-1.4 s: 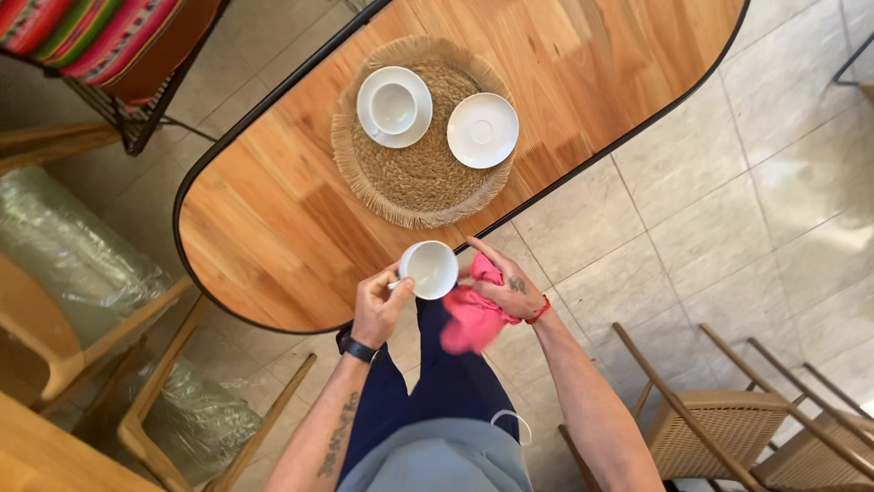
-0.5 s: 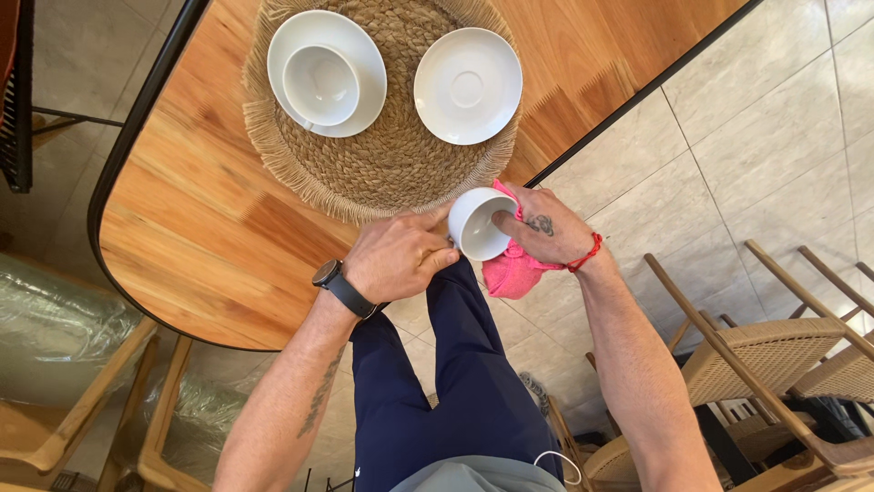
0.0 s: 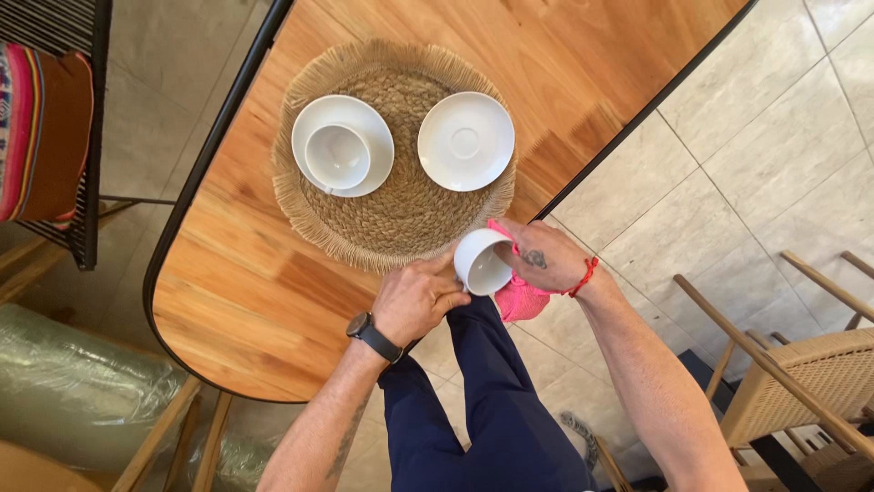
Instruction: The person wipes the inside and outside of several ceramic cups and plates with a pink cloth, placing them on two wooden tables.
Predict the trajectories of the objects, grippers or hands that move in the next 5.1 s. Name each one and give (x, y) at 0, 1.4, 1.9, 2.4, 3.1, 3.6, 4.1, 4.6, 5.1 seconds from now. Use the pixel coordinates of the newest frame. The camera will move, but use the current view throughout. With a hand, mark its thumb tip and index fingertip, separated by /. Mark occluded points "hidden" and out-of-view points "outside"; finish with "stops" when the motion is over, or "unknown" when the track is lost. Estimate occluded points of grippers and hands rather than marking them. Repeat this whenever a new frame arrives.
white ceramic cup: (485, 261) (473, 162) (464, 152) (461, 145) (460, 147) stops
pink cloth: (519, 294) (488, 207) (480, 204) (474, 201) (490, 245) (464, 242) (439, 252) (431, 254) (428, 258)
white ceramic saucer: (466, 141) (466, 141) (453, 136) (448, 129) (451, 136) stops
left hand: (473, 300)/(465, 296) (462, 182)/(452, 193) (448, 171)/(444, 184) (446, 168)/(436, 171) (366, 192)/(358, 200) (361, 191)/(360, 198) (425, 265)/(417, 242) (422, 271)/(409, 252) (418, 276)/(398, 250)
right hand: (494, 242)/(491, 243) (495, 166)/(502, 161) (479, 159)/(487, 141) (475, 153)/(486, 133) (489, 212)/(499, 206) (461, 211)/(461, 202) (478, 182)/(484, 177) (481, 152)/(493, 140) (493, 185)/(500, 171)

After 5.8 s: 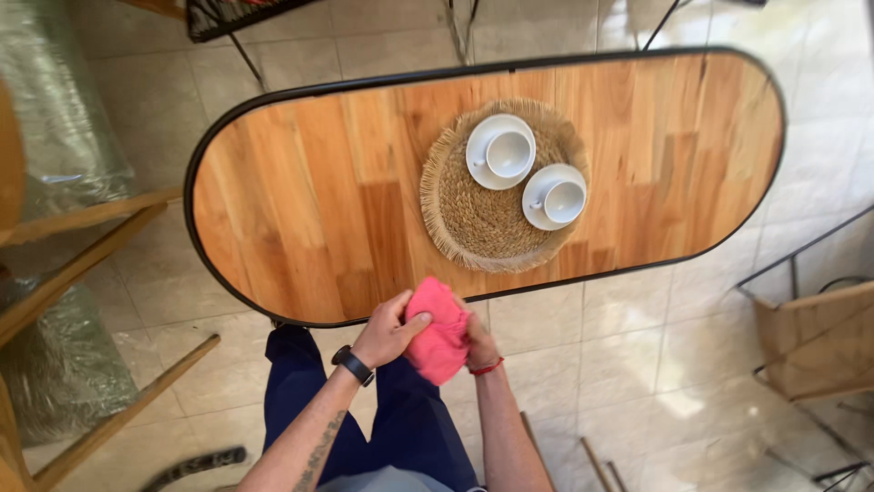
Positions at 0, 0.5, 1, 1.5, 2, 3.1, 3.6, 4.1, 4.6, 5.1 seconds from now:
pink cloth: (437, 331) (386, 362) (234, 418) (180, 445) (199, 471) outside outside outside (186, 490) outside
left hand: (432, 315)/(424, 314) (255, 386)/(259, 377) outside outside outside outside outside outside outside outside
right hand: (462, 310)/(441, 284) (382, 343)/(381, 322) (224, 416)/(229, 393) (172, 442)/(181, 423) (192, 463)/(206, 462) outside/(211, 490) outside/(202, 490) (187, 488)/(202, 482) (179, 490)/(193, 479) outside/(167, 486)

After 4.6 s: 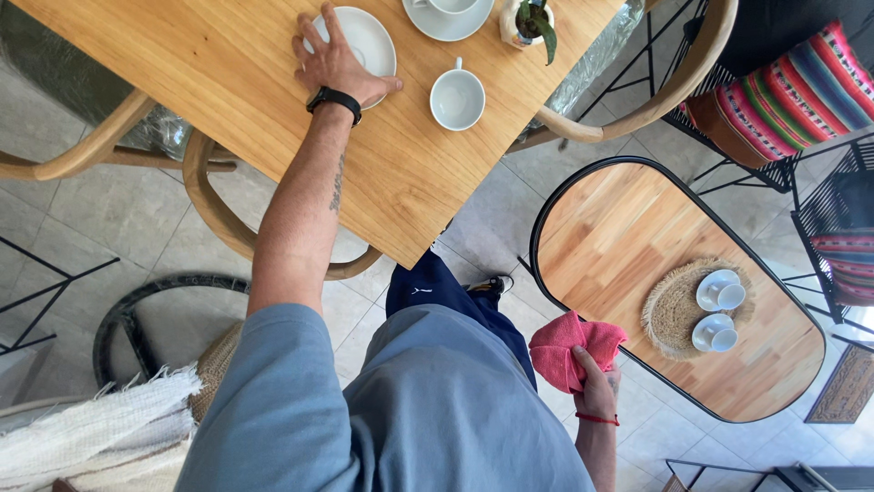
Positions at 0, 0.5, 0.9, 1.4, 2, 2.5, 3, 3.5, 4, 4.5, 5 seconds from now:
pink cloth: (574, 348) (577, 348) (568, 283) (642, 323) (649, 326) (662, 374) (650, 357) (629, 351) (663, 379) (679, 386) (681, 359)
white ceramic saucer: (351, 55) (349, 73) (528, 248) (590, 305) (616, 324) (645, 329) (671, 322) (644, 284) (661, 310) (676, 329) (661, 364)
left hand: (400, 89)/(324, 6) (390, 109)/(312, 22) (539, 305)/(532, 189) (601, 307)/(612, 233) (612, 302)/(638, 308) (615, 289)/(647, 310) (649, 297)/(688, 314) (628, 263)/(667, 280) (653, 267)/(670, 300) (654, 266)/(697, 316) (688, 326)/(735, 320)
right hand: (576, 346)/(584, 346) (584, 346)/(588, 342) (563, 300)/(589, 269) (607, 314)/(620, 304) (638, 340)/(665, 328) (629, 375)/(640, 351) (629, 376)/(645, 326) (619, 371)/(640, 330) (646, 393)/(654, 364) (656, 397)/(661, 373) (653, 365)/(680, 331)

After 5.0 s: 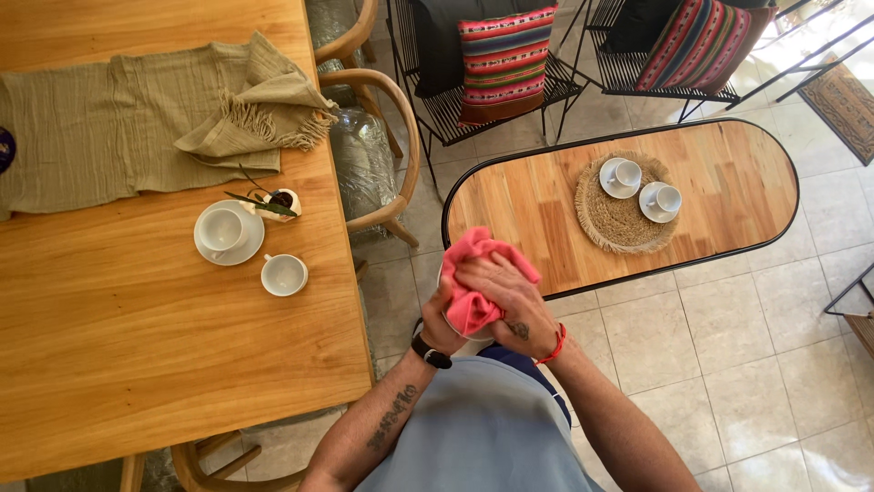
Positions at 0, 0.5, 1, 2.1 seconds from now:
pink cloth: (478, 279) (482, 300) (501, 298) (507, 269)
white ceramic saucer: (468, 294) (467, 268) (476, 276) (492, 285)
left hand: (446, 262)/(485, 227) (430, 256)/(482, 252) (451, 269)/(481, 245) (476, 270)/(511, 234)
right hand: (474, 299)/(453, 267) (489, 321)/(468, 295) (504, 316)/(484, 295) (496, 295)/(493, 257)

